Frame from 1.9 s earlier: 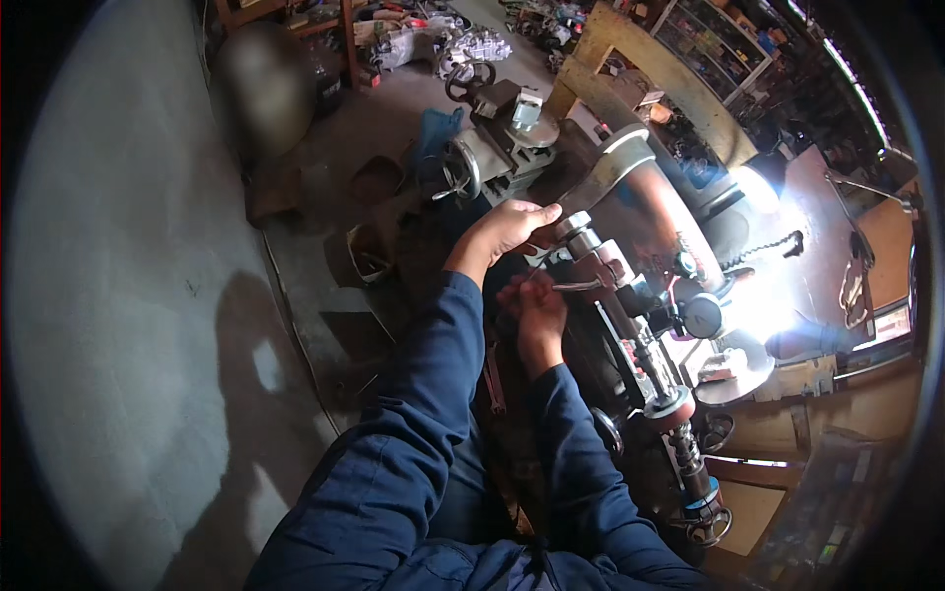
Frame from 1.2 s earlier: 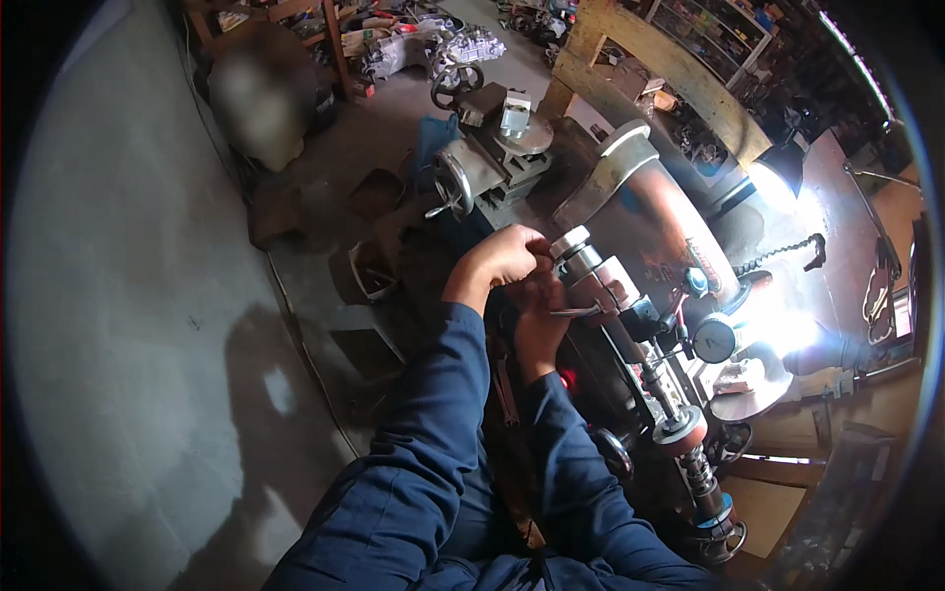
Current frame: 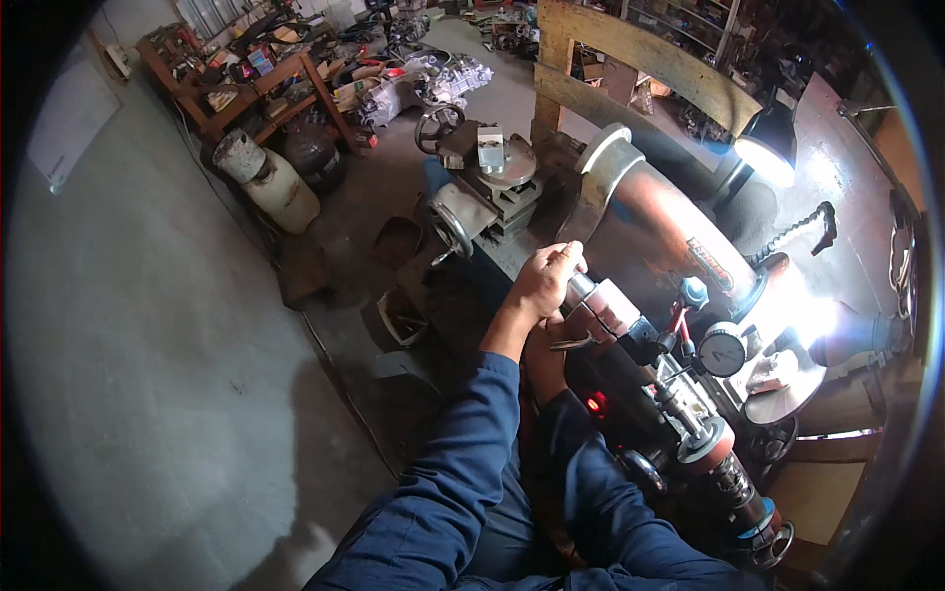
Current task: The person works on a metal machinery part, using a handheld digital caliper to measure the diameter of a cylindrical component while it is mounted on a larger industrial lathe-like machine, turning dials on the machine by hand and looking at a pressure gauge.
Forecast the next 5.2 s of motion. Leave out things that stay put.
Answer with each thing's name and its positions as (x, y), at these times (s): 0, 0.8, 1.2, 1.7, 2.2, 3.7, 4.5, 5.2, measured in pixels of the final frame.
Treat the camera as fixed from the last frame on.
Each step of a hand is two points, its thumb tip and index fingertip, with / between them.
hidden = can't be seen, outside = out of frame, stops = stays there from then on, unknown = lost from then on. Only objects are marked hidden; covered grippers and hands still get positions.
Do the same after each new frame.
left hand: (576, 244)/(581, 270) (569, 248)/(574, 269) (569, 248)/(580, 263) (556, 236)/(561, 253) (559, 236)/(559, 251) (553, 365)/(554, 385) (656, 384)/(653, 383) (656, 383)/(651, 383)
right hand: (534, 309)/(527, 306) (530, 311)/(524, 307) (515, 321)/(517, 313) (809, 533)/(815, 521) (755, 558)/(758, 553) (764, 548)/(757, 552) (762, 560)/(760, 558) (772, 538)/(764, 543)

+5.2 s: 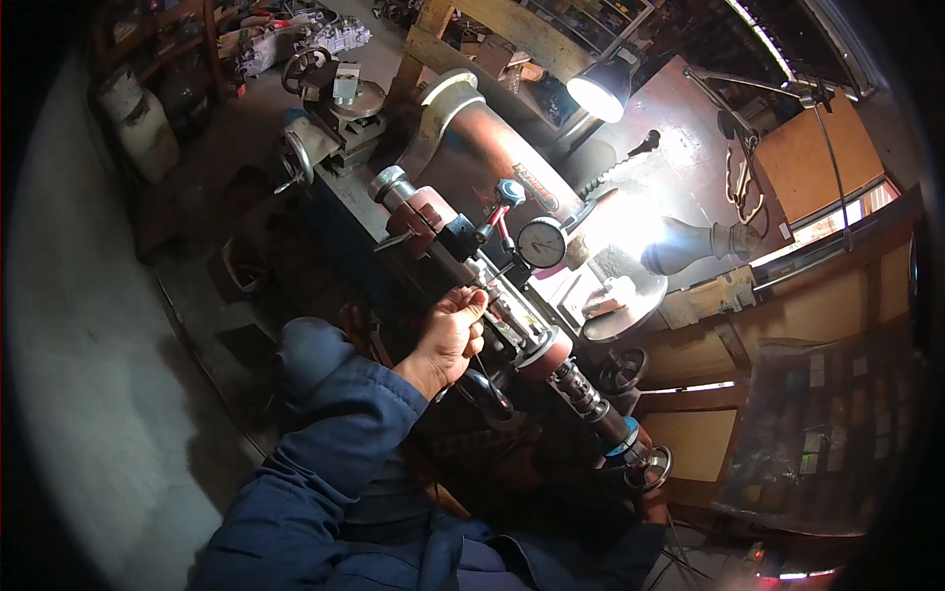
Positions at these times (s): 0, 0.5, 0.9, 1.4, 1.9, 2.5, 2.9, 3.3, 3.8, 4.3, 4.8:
blue-handled tool: hidden hidden hidden hidden hidden hidden hidden (617, 577) (743, 513) (639, 343) (527, 286)
thin metal rod: (484, 371) (488, 369) (458, 366) (426, 308) (409, 298) (412, 296) (416, 316) (420, 338) (449, 351) (487, 367) hidden
steel camshaft with drive collar: (537, 347) (544, 350) (480, 311) (422, 231) (412, 208) (411, 211) (435, 248) (445, 273) (484, 309) (534, 346) (513, 328)
left hand: (484, 296)/(478, 295) (489, 298)/(484, 297) (453, 273)/(458, 285) (435, 219)/(454, 246) (428, 209)/(448, 235) (431, 227)/(437, 226) (448, 244)/(454, 259) (427, 239)/(445, 260) (450, 266)/(456, 267) (497, 305)/(495, 304) (505, 315)/(504, 294)
right hand: (648, 471)/(641, 476) (674, 478)/(666, 482) (680, 544)/(672, 541) outside outside (591, 580)/(594, 578) (592, 570)/(589, 578) (615, 574)/(606, 585) (746, 520)/(760, 504) (644, 350)/(695, 315) (502, 302)/(538, 253)

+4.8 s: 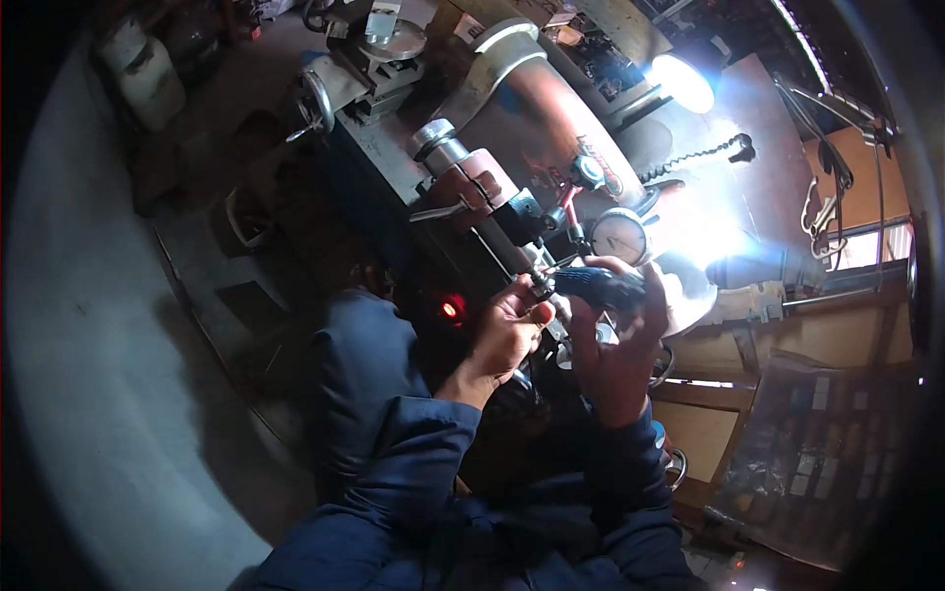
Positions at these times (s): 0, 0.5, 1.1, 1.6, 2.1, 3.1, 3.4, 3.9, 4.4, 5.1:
thin metal rod: hidden hidden (530, 366) (519, 392) (521, 387) (530, 401) (530, 425) (532, 437) (564, 508) hidden
steel camshaft with drive collar: (563, 322) (562, 328) (585, 344) (584, 345) (581, 344) (596, 350) (596, 350) (596, 350) (596, 350) (563, 331)
left hand: (552, 305)/(551, 279) (554, 300)/(556, 283) (519, 278)/(531, 273) (516, 279)/(524, 283) (517, 282)/(525, 280) (496, 293)/(504, 317) (510, 316)/(516, 339) (524, 340)/(528, 360) (596, 470)/(592, 473) (522, 281)/(526, 268)
right hand: (565, 299)/(618, 252) (573, 316)/(605, 271) (679, 485)/(679, 485) (680, 464)/(677, 459) (645, 488)/(643, 486) (675, 454)/(665, 450) (664, 524)/(666, 526) (624, 547)/(626, 550) (562, 518)/(552, 507) (583, 551)/(587, 553)

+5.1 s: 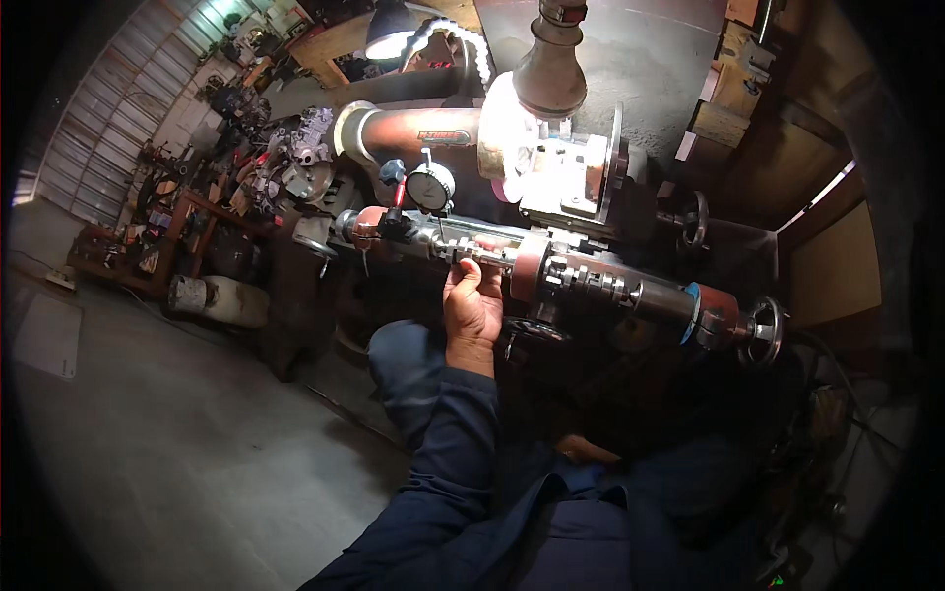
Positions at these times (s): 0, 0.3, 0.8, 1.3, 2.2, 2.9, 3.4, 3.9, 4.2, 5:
dial indicator on magnetic stand: (419, 189) (419, 189) (419, 189) (423, 189) (693, 335) (820, 469) (814, 458) (808, 448) stops
left hand: (471, 254)/(473, 242) (463, 257)/(475, 242) (413, 214)/(390, 171) (416, 229)/(390, 170) (623, 387)/(638, 340) (439, 251)/(442, 237) (487, 247)/(475, 254) (458, 252)/(462, 235) (450, 219)/(443, 215) (476, 202)/(469, 185)
right hand: (787, 467)/(794, 467) (787, 454)/(797, 452) (809, 404)/(822, 398) (787, 392)/(792, 378) (656, 449)/(743, 369) (816, 464)/(810, 491) (795, 466)/(803, 472) (785, 487)/(797, 491) (768, 521)/(772, 530) (756, 526)/(785, 508)

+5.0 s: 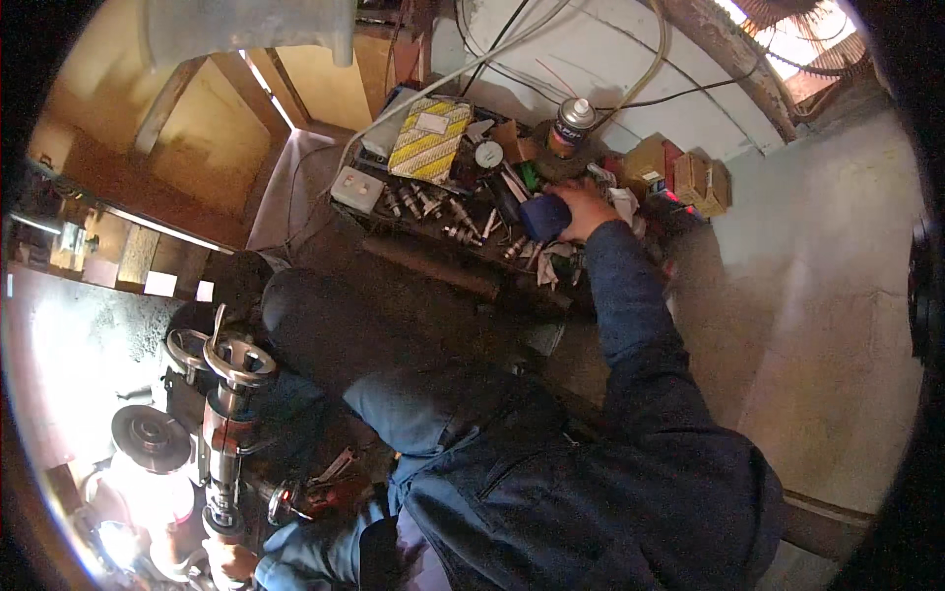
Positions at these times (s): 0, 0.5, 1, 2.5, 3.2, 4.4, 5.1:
green digital caliper: hidden hidden (399, 260) (213, 441) (277, 303) (211, 518) (238, 554)
left hand: (199, 528)/(190, 523) (208, 546)/(200, 541) (246, 574)/(232, 555) (208, 580)/(202, 579) (215, 567)/(223, 566) stops
right hand: (565, 231)/(556, 186) (590, 265)/(583, 249) (432, 275)/(399, 236) (234, 457)/(198, 427) (267, 328)/(282, 283) (230, 551)/(236, 515) (255, 566)/(265, 566)

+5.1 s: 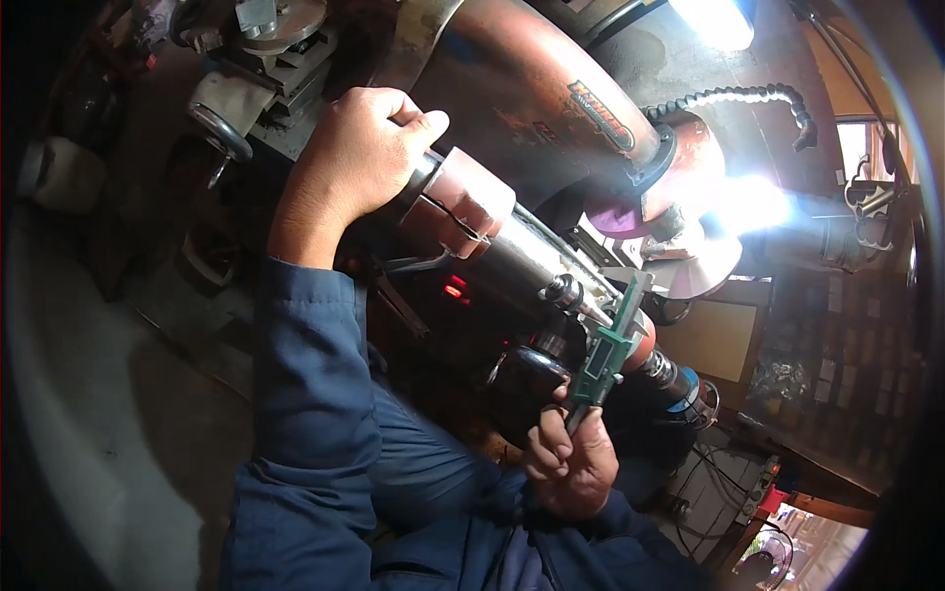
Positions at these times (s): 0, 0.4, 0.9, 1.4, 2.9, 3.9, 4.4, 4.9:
green digital caliper: (604, 356) (583, 346) (577, 344) (575, 342) (566, 346) (570, 345) (568, 347) (549, 339)
right hand: (604, 404)/(561, 390) (584, 398)/(541, 383) (583, 389)/(531, 369) (580, 388)/(518, 405) (565, 389)/(509, 415) (566, 389)/(507, 413) (568, 394)/(510, 417) (544, 387)/(490, 406)

